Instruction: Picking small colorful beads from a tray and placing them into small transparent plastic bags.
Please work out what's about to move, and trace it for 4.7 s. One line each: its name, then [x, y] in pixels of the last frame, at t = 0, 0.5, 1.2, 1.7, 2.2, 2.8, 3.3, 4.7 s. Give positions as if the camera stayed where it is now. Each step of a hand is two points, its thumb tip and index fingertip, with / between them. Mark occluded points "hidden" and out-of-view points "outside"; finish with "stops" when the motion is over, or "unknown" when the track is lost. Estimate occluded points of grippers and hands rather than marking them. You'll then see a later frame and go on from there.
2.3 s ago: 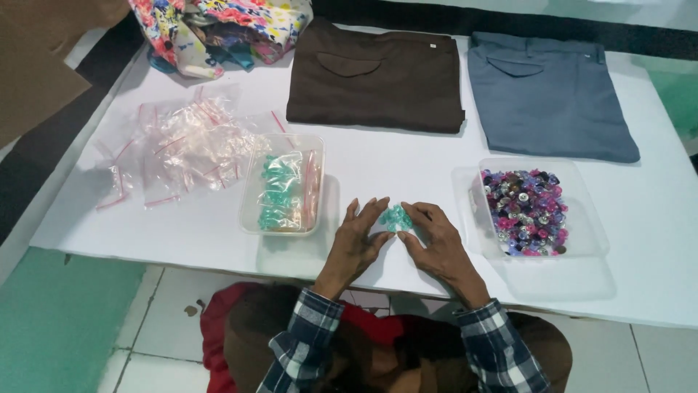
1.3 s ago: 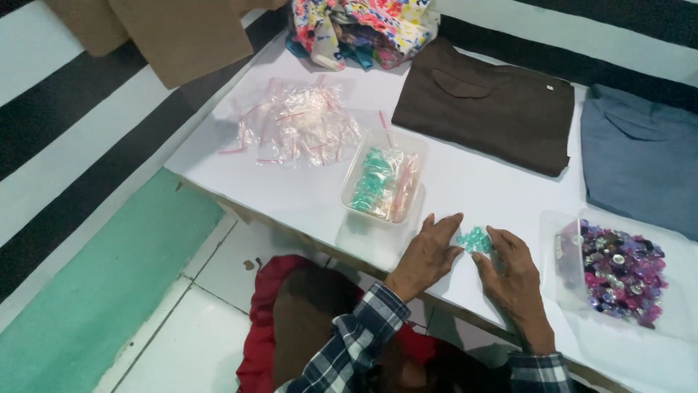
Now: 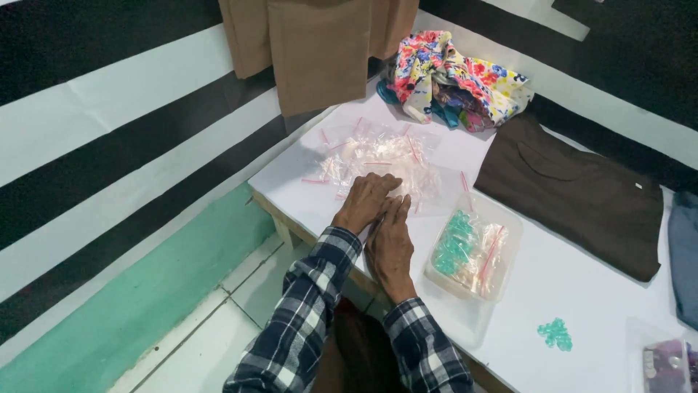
small clear zip bag: hidden hidden [372, 202] [375, 204] [440, 248] [656, 340] [662, 369] outside
left hand: [390, 200]/[399, 181] [386, 195]/[391, 190] [382, 202]/[388, 200] [367, 185]/[356, 182] [431, 249]/[425, 231] [661, 364]/[654, 356] [666, 373]/[668, 371] outside
right hand: [378, 226]/[398, 196] [381, 221]/[407, 185] [393, 220]/[391, 213] [376, 229]/[382, 207] [447, 311]/[452, 293] [641, 360]/[648, 355] [694, 379]/[676, 363] outside

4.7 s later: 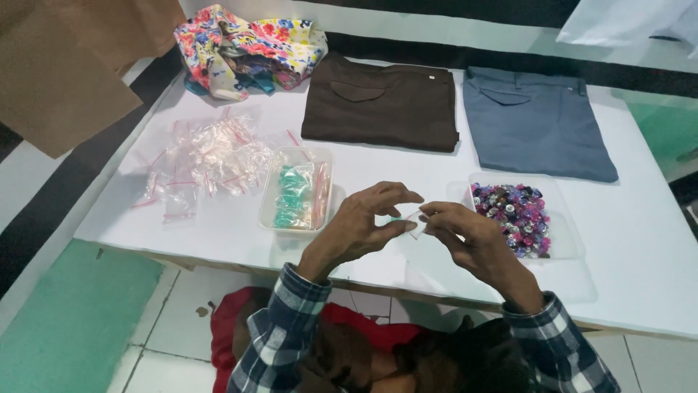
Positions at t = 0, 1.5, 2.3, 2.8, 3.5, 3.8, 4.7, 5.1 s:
small clear zip bag: [412, 223] [360, 216] [370, 217] [375, 217] [361, 216] [369, 218] [365, 218] [364, 220]
pinch of teal beads: hidden [409, 224] [414, 224] [384, 207] [356, 230] stops
pinch of teal beads: hidden hidden hidden hidden [396, 220] [410, 222] [362, 229] [360, 233]
left hand: [413, 226]/[425, 200] [360, 224]/[360, 215] [367, 223]/[367, 218] [380, 222]/[374, 215] [359, 223]/[358, 214] [366, 223]/[365, 216] [365, 220]/[361, 212] [362, 222]/[359, 216]
right hand: [429, 229]/[425, 227] [402, 236]/[409, 214] [415, 230]/[414, 216] [385, 217]/[381, 198] [407, 226]/[392, 215] [410, 227]/[405, 220] [400, 215]/[391, 198] [404, 232]/[397, 222]

